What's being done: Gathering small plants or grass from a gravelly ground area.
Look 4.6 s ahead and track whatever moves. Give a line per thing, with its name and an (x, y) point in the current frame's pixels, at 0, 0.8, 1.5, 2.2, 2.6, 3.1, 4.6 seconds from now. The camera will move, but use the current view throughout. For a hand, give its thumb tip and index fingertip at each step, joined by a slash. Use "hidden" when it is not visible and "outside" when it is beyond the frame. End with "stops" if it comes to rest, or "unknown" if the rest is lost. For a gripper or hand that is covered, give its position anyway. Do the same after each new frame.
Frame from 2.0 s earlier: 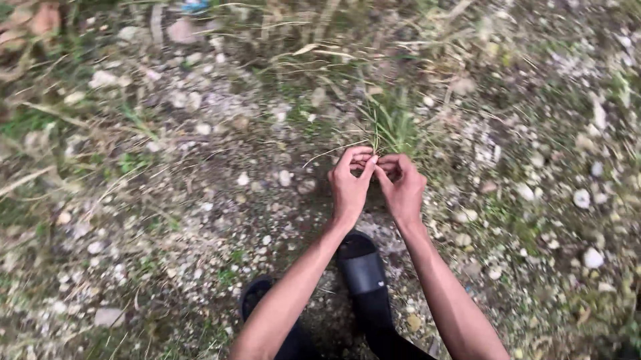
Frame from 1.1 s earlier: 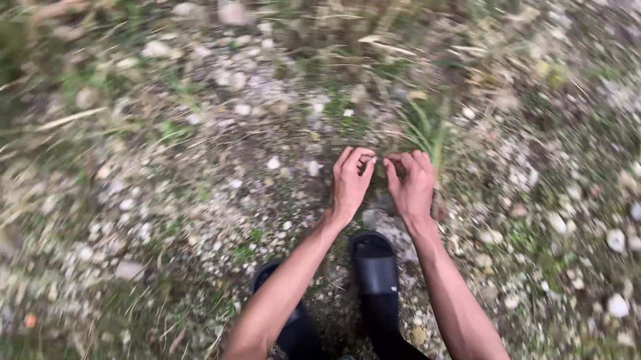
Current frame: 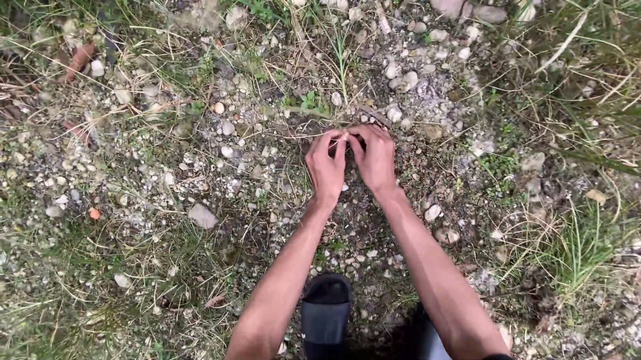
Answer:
thin grass sprig: (343, 130) (341, 143) (366, 136) (537, 228) (536, 238) hidden hidden
left hand: (343, 139)/(340, 131) (339, 147)/(337, 142) (366, 138)/(365, 133) (530, 231)/(527, 229) (531, 239)/(529, 238) (464, 185)/(463, 186) (443, 162)/(446, 158)
right hand: (351, 138)/(350, 130) (347, 143)/(343, 139) (371, 138)/(367, 135) (526, 241)/(536, 240) (531, 255)/(536, 249) (489, 194)/(491, 185) (466, 161)/(460, 155)

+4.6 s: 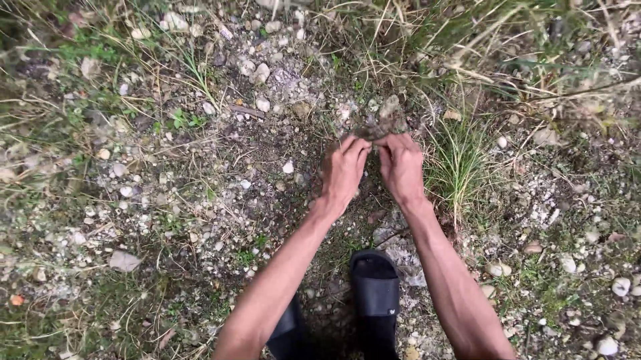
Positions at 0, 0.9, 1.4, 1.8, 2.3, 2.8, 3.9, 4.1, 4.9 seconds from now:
tiny weed sprig: (374, 138) (455, 185) hidden hidden hidden hidden hidden hidden hidden
tiny weed sprig: hidden hidden hidden (375, 150) (373, 151) (380, 164) hidden hidden hidden
left hand: (365, 152)/(367, 147) (445, 190)/(449, 186) (389, 160)/(389, 147) (365, 160)/(367, 149) (362, 153)/(362, 150) (373, 169)/(373, 167) (410, 169)/(414, 158) (375, 159)/(375, 139) (358, 151)/(358, 145)
right hand: (386, 145)/(379, 142) (463, 199)/(464, 192) (420, 166)/(422, 154) (379, 164)/(381, 140) (382, 155)/(379, 151) (386, 167)/(385, 163) (425, 171)/(428, 161) (391, 162)/(396, 144) (374, 141)/(372, 135)

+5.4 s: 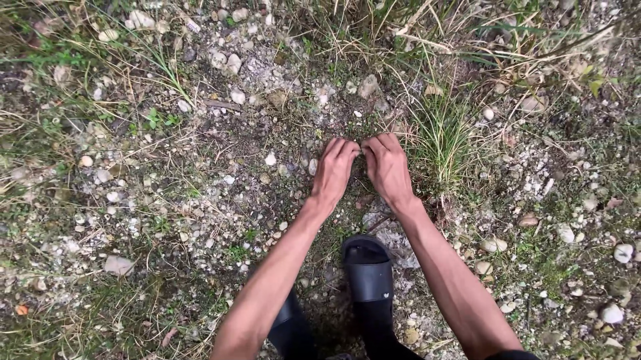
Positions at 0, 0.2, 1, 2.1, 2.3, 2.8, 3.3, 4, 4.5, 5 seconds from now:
tiny weed sprig: (361, 147) (382, 144) hidden hidden hidden hidden hidden hidden hidden hidden
curved grass blade: hidden hidden hidden (261, 121) (261, 121) (267, 129) (294, 139) (428, 164) hidden hidden
left hand: (354, 154)/(355, 151) (374, 153)/(376, 147) (419, 172)/(434, 163) (265, 142)/(257, 123) (264, 141)/(264, 123) (267, 144)/(267, 138) (292, 155)/(291, 149) (417, 169)/(419, 165) (400, 159)/(400, 151) (281, 145)/(269, 119)
right hand: (370, 150)/(365, 145) (390, 150)/(386, 144) (441, 176)/(445, 165) (276, 141)/(269, 116) (277, 134)/(270, 121) (279, 139)/(278, 136) (308, 153)/(307, 150) (430, 174)/(433, 167) (416, 156)/(418, 152) (297, 149)/(290, 124)

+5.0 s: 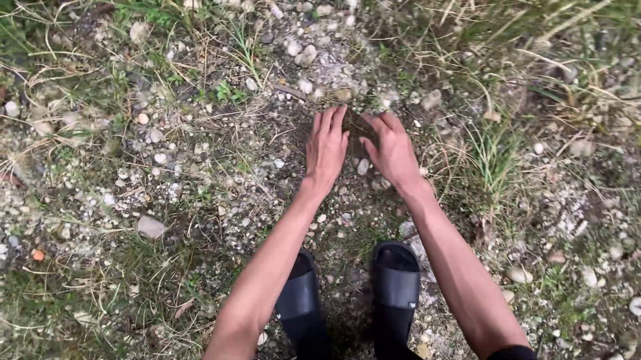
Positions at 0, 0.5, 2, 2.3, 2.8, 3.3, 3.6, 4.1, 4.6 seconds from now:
small dry grass sprig: hidden hidden hidden hidden hidden hidden (252, 126) (252, 125) (278, 129)
left hand: (348, 134)/(343, 107) (340, 131)/(341, 122) (468, 183)/(473, 181) (462, 172)/(469, 161) (322, 157)/(323, 146) (246, 176)/(234, 157) (249, 155)/(237, 140) (252, 135)/(251, 129) (278, 135)/(272, 128)
right hand: (365, 141)/(365, 115) (357, 127)/(352, 121) (490, 195)/(491, 186) (486, 173)/(496, 163) (339, 135)/(336, 127) (280, 150)/(272, 142) (276, 136)/(268, 123) (260, 129)/(258, 124) (282, 135)/(282, 130)

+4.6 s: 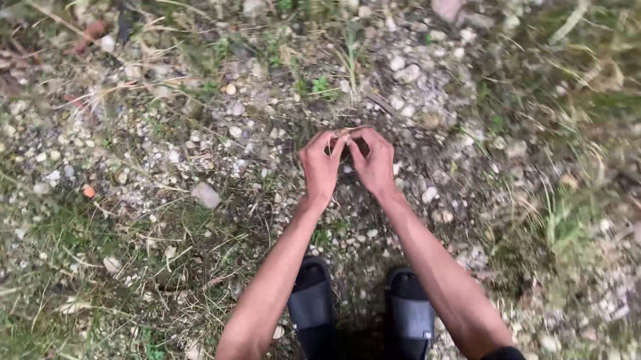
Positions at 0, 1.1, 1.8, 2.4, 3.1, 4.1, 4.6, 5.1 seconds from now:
small dry grass sprig: (348, 132) (557, 272) hidden hidden hidden hidden hidden hidden
wispy grass tuft: hidden hidden hidden (308, 123) (296, 117) (423, 153) (556, 232) (538, 257)
left hand: (344, 138)/(341, 130) (542, 269)/(545, 267) (428, 171)/(433, 162) (309, 137)/(294, 116) (295, 129)/(295, 129) (419, 160)/(417, 155) (554, 239)/(549, 235) (527, 253)/(524, 251)
right hand: (349, 139)/(351, 133) (550, 287)/(555, 279) (458, 185)/(462, 173) (329, 135)/(324, 121) (304, 129)/(301, 119) (419, 166)/(423, 156) (546, 249)/(553, 249) (539, 271)/(546, 266)

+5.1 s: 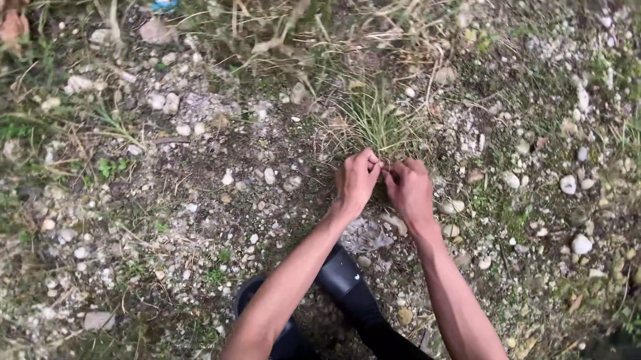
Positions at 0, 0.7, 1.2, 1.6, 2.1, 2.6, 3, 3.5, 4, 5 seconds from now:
small green grass tuft: hidden hidden (124, 217) (123, 219) (131, 219) (162, 203) (233, 157) (364, 138) (384, 161) hidden
left hand: (377, 164)/(374, 164) (207, 192)/(206, 193) (139, 235)/(119, 230) (132, 231)/(129, 228) (134, 231)/(131, 228) (159, 214)/(153, 212) (230, 167)/(226, 163) (361, 146)/(357, 143) (381, 165)/(379, 162) (225, 206)/(219, 203)
right hand: (388, 174)/(390, 166) (229, 176)/(225, 171) (148, 224)/(134, 217) (141, 225)/(130, 220) (151, 221)/(138, 221) (174, 207)/(166, 202) (240, 167)/(243, 161) (365, 151)/(367, 143) (391, 172)/(390, 167) (236, 192)/(231, 188)

